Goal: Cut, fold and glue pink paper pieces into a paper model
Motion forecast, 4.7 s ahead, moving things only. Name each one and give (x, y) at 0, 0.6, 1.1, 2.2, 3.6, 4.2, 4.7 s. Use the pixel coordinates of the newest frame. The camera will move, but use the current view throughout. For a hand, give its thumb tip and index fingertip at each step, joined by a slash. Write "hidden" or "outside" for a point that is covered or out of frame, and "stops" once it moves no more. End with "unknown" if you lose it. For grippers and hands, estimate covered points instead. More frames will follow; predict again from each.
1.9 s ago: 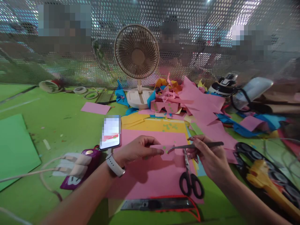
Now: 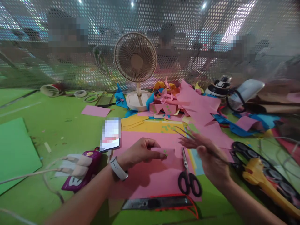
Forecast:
folded pink paper piece with green decorations: (163, 154) (163, 156) (162, 135) (154, 142) (151, 133) stops
metal tweezers: (201, 145) (185, 157) (188, 136) (179, 141) (189, 138) stops
yellow hot glue gun: (265, 182) (265, 182) (265, 182) (265, 182) (265, 182) (260, 177) (235, 167)
left hand: (166, 156)/(164, 157) (171, 161)/(169, 159) (153, 131)/(153, 134) (165, 144)/(167, 145) (157, 135)/(156, 133) (159, 137)/(158, 136) (158, 137)/(160, 138)
right hand: (194, 147)/(188, 139) (175, 161)/(172, 154) (180, 139)/(179, 133) (172, 141)/(170, 136) (227, 174)/(214, 164) (266, 189)/(261, 175) unknown

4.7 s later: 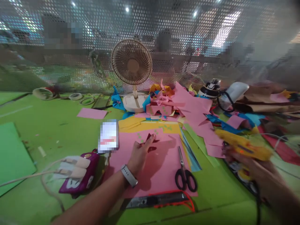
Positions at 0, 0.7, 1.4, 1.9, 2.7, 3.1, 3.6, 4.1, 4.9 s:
yellow hot glue gun: (227, 163) (189, 148) (185, 148) (184, 148) (184, 148) (184, 148) (184, 148) (184, 148) (193, 148)
left hand: (155, 137)/(156, 139) (157, 138)/(159, 141) (157, 140)/(160, 143) (158, 140)/(161, 143) (158, 139)/(161, 142) (158, 139)/(161, 142) (158, 140)/(161, 141) (158, 140)/(161, 141) (158, 139)/(159, 143)

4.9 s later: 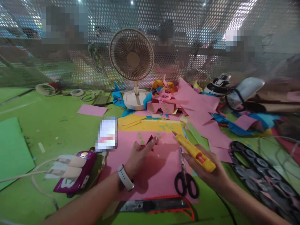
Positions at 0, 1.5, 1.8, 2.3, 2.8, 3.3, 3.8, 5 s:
folded pink paper piece with green decorations: (150, 137) (136, 126) (136, 128) (136, 128) (139, 130) stops
metal tweezers: (185, 135) (185, 135) (185, 135) (185, 135) (186, 137) (188, 121) (185, 121) (171, 110)
yellow hot glue gun: (195, 153) (243, 160) stops
left hand: (157, 139)/(159, 143) (141, 128)/(143, 129) (142, 129)/(144, 131) (142, 130)/(142, 131) (143, 131)/(145, 134) (144, 132)/(146, 134) stops
right hand: (186, 159)/(191, 160) (199, 161)/(192, 153) (201, 156)/(190, 154) (197, 157)/(186, 153) (183, 156)/(185, 159) (182, 125)/(181, 125) (179, 125)/(179, 128) (164, 112)/(165, 112)

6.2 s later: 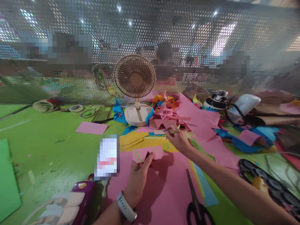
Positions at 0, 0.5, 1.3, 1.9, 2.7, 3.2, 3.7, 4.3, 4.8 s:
metal tweezers: (173, 131) (173, 130) (171, 133) (173, 131) (180, 166) (179, 166) (181, 163) (181, 166) (180, 166)
right hand: (167, 132)/(166, 132) (168, 130)/(167, 131) (164, 133)/(165, 132) (167, 131)/(166, 130) (166, 164)/(167, 159) (166, 164)/(168, 159) (168, 159)/(171, 156) (167, 164)/(169, 160) (167, 165)/(168, 161)

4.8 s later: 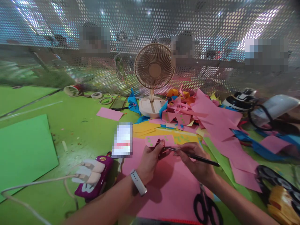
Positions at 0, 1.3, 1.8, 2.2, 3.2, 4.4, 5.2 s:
metal tweezers: (193, 156) (191, 156) (192, 154) (192, 151) (192, 149) (204, 140) (201, 141)
left hand: (165, 142)/(165, 144) (165, 143)/(166, 144) (165, 142)/(167, 144) (165, 142)/(165, 143) (166, 142)/(166, 145) (167, 146)/(171, 149) (170, 147)/(172, 151)
right hand: (179, 153)/(180, 150) (178, 153)/(178, 150) (180, 152)/(182, 147) (181, 148)/(184, 146) (182, 144)/(183, 144) (191, 137)/(192, 134) (190, 138)/(191, 136)

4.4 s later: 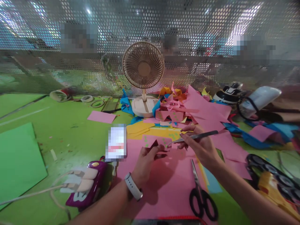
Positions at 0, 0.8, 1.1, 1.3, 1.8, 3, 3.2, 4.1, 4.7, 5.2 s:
folded pink paper piece with green decorations: (157, 142) (158, 144) (158, 144) (158, 144) (158, 145) (160, 151) (158, 149) (176, 129) (200, 81) hidden
metal tweezers: (195, 137) (192, 138) (191, 139) (192, 138) (200, 136) (188, 149) (185, 147) (203, 136) (217, 91) hidden
left hand: (160, 145)/(164, 149) (163, 147)/(165, 150) (166, 149)/(168, 151) (167, 149)/(168, 146) (167, 149)/(166, 146) (175, 155)/(174, 152) (171, 152)/(171, 151) (160, 146)/(161, 143) (161, 145)/(163, 148) (159, 144)/(162, 151)
right hand: (182, 135)/(183, 131) (181, 136)/(182, 133) (180, 136)/(182, 133) (181, 136)/(182, 133) (189, 133)/(187, 133) (173, 147)/(167, 141) (174, 145)/(168, 137) (191, 131)/(184, 124) (212, 88)/(208, 81) (210, 144)/(196, 136)

